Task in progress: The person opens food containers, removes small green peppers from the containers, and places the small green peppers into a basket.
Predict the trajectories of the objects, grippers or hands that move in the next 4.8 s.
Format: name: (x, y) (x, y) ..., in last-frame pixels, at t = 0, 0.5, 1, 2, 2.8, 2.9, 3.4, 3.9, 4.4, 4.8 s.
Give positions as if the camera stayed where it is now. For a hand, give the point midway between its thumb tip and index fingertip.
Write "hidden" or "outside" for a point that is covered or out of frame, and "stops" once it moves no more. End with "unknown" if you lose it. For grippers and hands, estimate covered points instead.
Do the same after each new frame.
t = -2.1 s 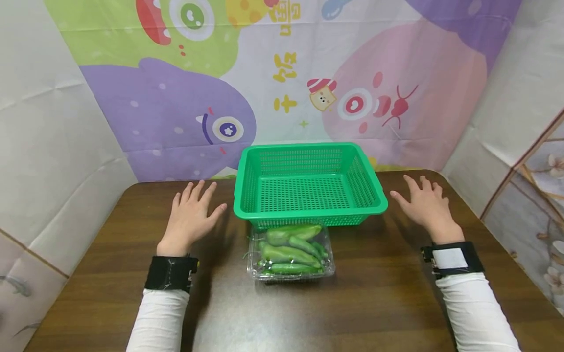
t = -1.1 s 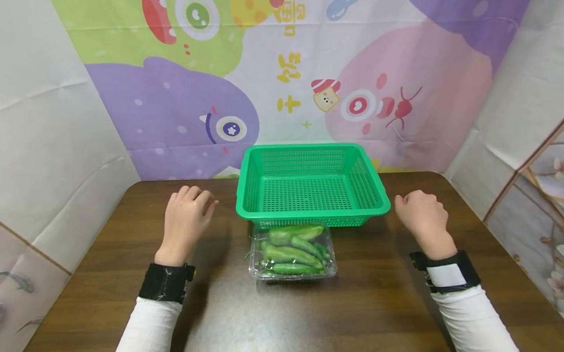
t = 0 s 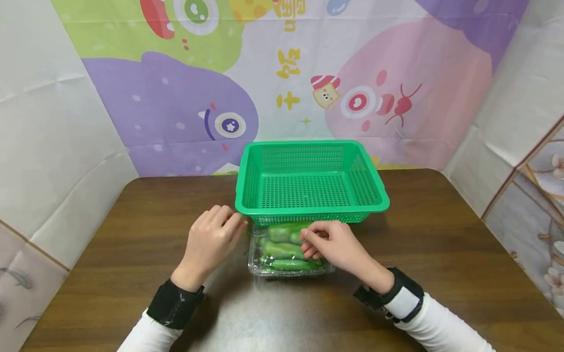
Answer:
left hand: (241, 218) (246, 231) (250, 250) (254, 269) (252, 266) (251, 266) (249, 266) (248, 266) (250, 264) (254, 267)
right hand: (297, 234) (255, 263) (238, 281) (253, 274) (255, 273) (256, 273) (255, 274) (255, 275) (257, 275) (280, 290)

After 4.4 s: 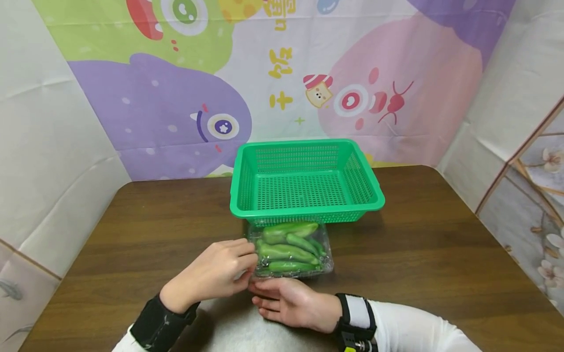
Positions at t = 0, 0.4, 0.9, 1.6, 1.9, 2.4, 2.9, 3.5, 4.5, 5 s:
left hand: (247, 267) (250, 270) (296, 269) (330, 261) (329, 261) (325, 261) (328, 260) (326, 260) (334, 258) (322, 256)
right hand: (254, 277) (278, 292) (308, 289) (326, 268) (325, 264) (324, 265) (325, 265) (327, 266) (324, 260) (322, 255)

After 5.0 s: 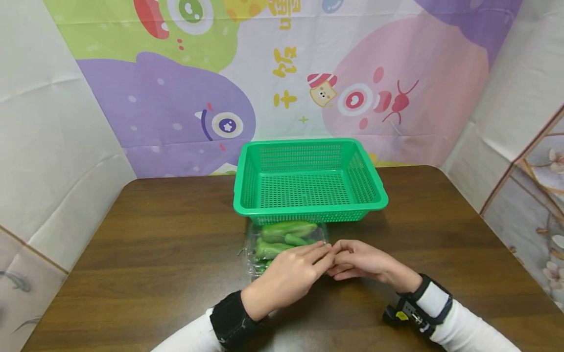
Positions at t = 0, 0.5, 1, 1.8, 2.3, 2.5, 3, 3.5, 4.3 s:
clear plastic clamshell container: (287, 249) (288, 249) (301, 256) (320, 272) (314, 272) (310, 272) (300, 270) (296, 267) (294, 261)
left hand: (324, 254) (304, 250) (308, 241) (300, 225) (270, 221) (254, 226) (225, 241) (216, 250) (214, 250)
right hand: (325, 254) (325, 250) (335, 246) (350, 243) (344, 235) (344, 233) (334, 226) (327, 223) (328, 221)

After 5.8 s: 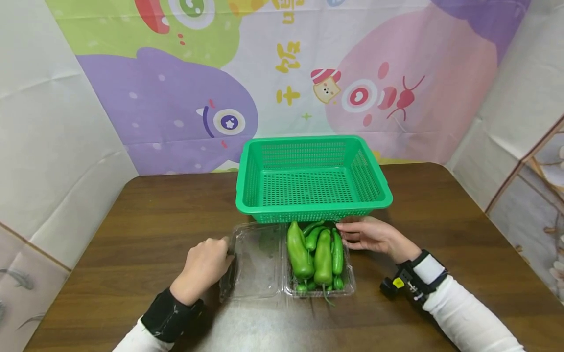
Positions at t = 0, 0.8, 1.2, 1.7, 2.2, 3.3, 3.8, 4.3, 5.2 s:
left hand: (228, 251) (276, 257) (283, 271) (286, 277) stops
right hand: (333, 222) (333, 221) (333, 221) (333, 221) (334, 220) (332, 239) (328, 237) (327, 238) (323, 238)

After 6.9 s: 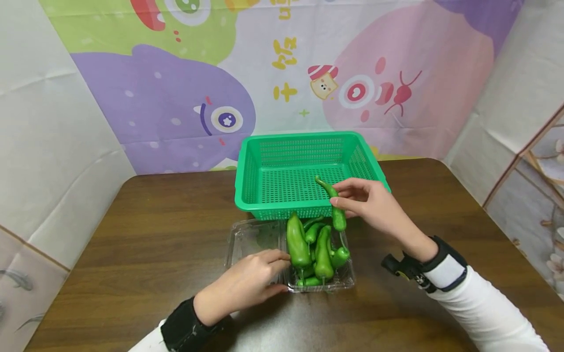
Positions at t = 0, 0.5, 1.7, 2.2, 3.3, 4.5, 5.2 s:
slender curved green pepper: (336, 203) (332, 179) (283, 123) (270, 134) (268, 170) (267, 186) (266, 187)
small green pepper: (337, 254) (319, 219) (270, 159) (259, 164) (262, 185) (259, 193) (259, 193)
right hand: (326, 194) (323, 169) (280, 122) (267, 133) (263, 166) (265, 181) (263, 183)

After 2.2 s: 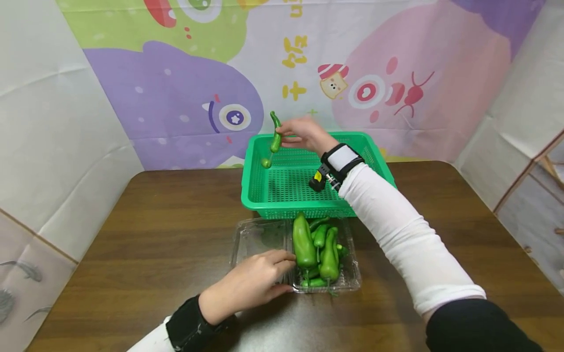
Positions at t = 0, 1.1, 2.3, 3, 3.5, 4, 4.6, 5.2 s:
slender curved green pepper: (278, 133) (275, 169) (274, 185) stops
small green pepper: (266, 163) (268, 184) (265, 192) stops
right hand: (275, 132) (270, 165) (272, 180) (269, 182) (271, 172) (281, 163) (297, 167) (315, 189)

